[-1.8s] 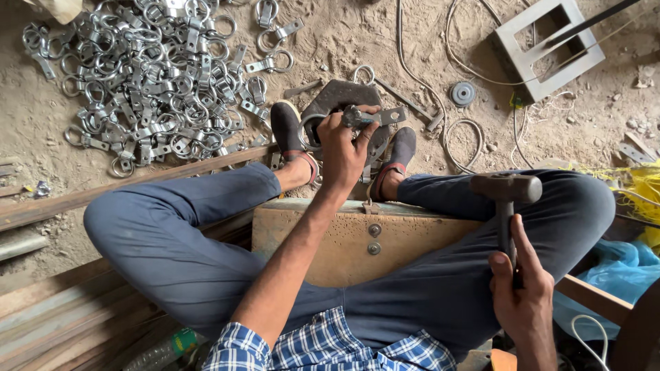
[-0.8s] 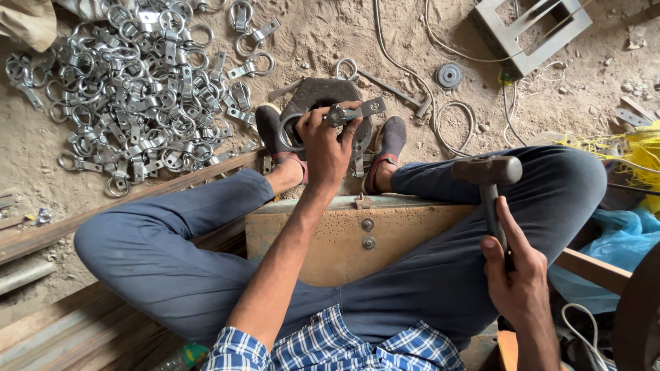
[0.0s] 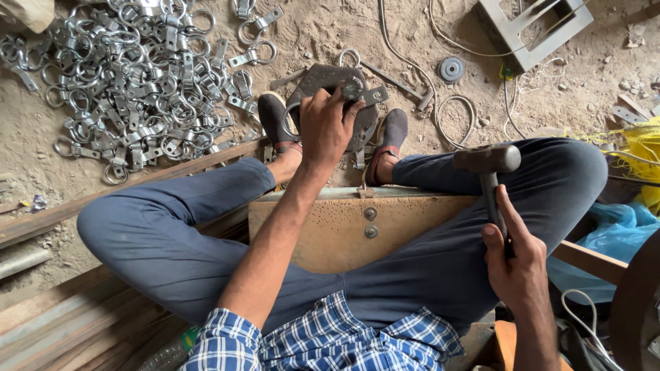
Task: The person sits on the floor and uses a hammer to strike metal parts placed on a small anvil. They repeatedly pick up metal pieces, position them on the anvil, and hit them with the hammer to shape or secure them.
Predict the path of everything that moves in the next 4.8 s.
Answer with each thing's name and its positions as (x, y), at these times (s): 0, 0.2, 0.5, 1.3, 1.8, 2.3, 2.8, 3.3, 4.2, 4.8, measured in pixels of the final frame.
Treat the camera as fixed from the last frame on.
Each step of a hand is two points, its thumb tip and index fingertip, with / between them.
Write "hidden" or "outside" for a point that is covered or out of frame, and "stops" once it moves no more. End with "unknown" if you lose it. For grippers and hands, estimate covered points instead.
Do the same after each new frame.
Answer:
small sledge hammer: (490, 188) (488, 187) (492, 186) (488, 189) (483, 193) (480, 192) (482, 193) (443, 158) (401, 159) (494, 188)
steel punch: (350, 94) (343, 97) (344, 106) (339, 105) (340, 108) (344, 106) (347, 104) (357, 95) (365, 110) (326, 90)
left hand: (363, 103)/(352, 94) (362, 106)/(355, 93) (365, 107)/(359, 96) (365, 105)/(359, 93) (366, 106)/(359, 93) (366, 106)/(360, 96) (365, 107)/(360, 97) (367, 103)/(355, 86) (365, 116)/(360, 100) (342, 94)/(339, 84)
right hand: (486, 224)/(503, 187) (486, 224)/(503, 187) (490, 222)/(506, 187) (486, 224)/(499, 187) (483, 229)/(495, 194) (480, 227)/(490, 189) (481, 228)/(493, 192) (445, 197)/(454, 157) (404, 199)/(410, 156) (495, 224)/(482, 202)

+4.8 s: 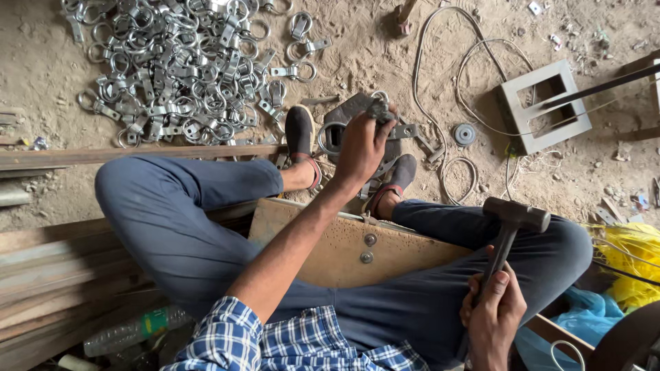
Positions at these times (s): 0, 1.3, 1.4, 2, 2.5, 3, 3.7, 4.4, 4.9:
small sledge hammer: (506, 239) (518, 232) (519, 230) (513, 226) (510, 224) (510, 221) (511, 222) (448, 139) (459, 136)
steel punch: (379, 113) (355, 125) (370, 126) (384, 128) (383, 128) (386, 128) (409, 131) (416, 126) (421, 126)
left hand: (394, 121)/(391, 112) (373, 131)/(373, 125) (388, 132)/(387, 124) (402, 131)/(400, 123) (403, 132)/(400, 124) (404, 133)/(400, 123) (412, 138)/(409, 120) (418, 133)/(419, 116) (421, 134)/(424, 119)
right hand: (502, 270)/(491, 250) (521, 258)/(502, 241) (522, 256)/(502, 240) (516, 249)/(499, 236) (513, 246)/(495, 234) (514, 243)/(496, 232) (510, 249)/(497, 230) (434, 170)/(438, 154) (466, 171)/(451, 178)

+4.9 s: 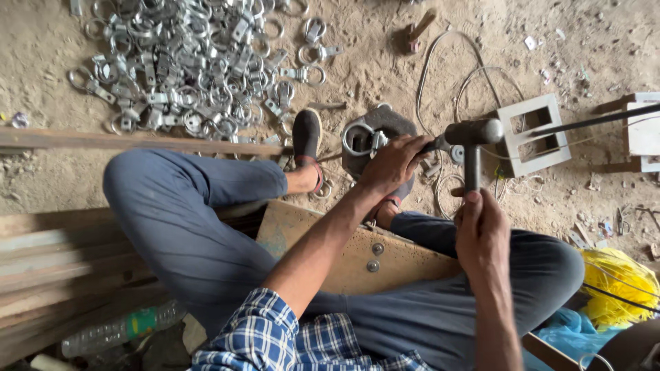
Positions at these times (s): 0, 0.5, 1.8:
small sledge hammer: (472, 161) (467, 187) (530, 270)
steel punch: (430, 146) (430, 153) (406, 69)
left hand: (429, 154)/(433, 140) (430, 159)/(432, 142) (409, 89)/(399, 77)
right hand: (478, 195)/(459, 200) (460, 215)/(462, 219) (513, 296)/(491, 295)

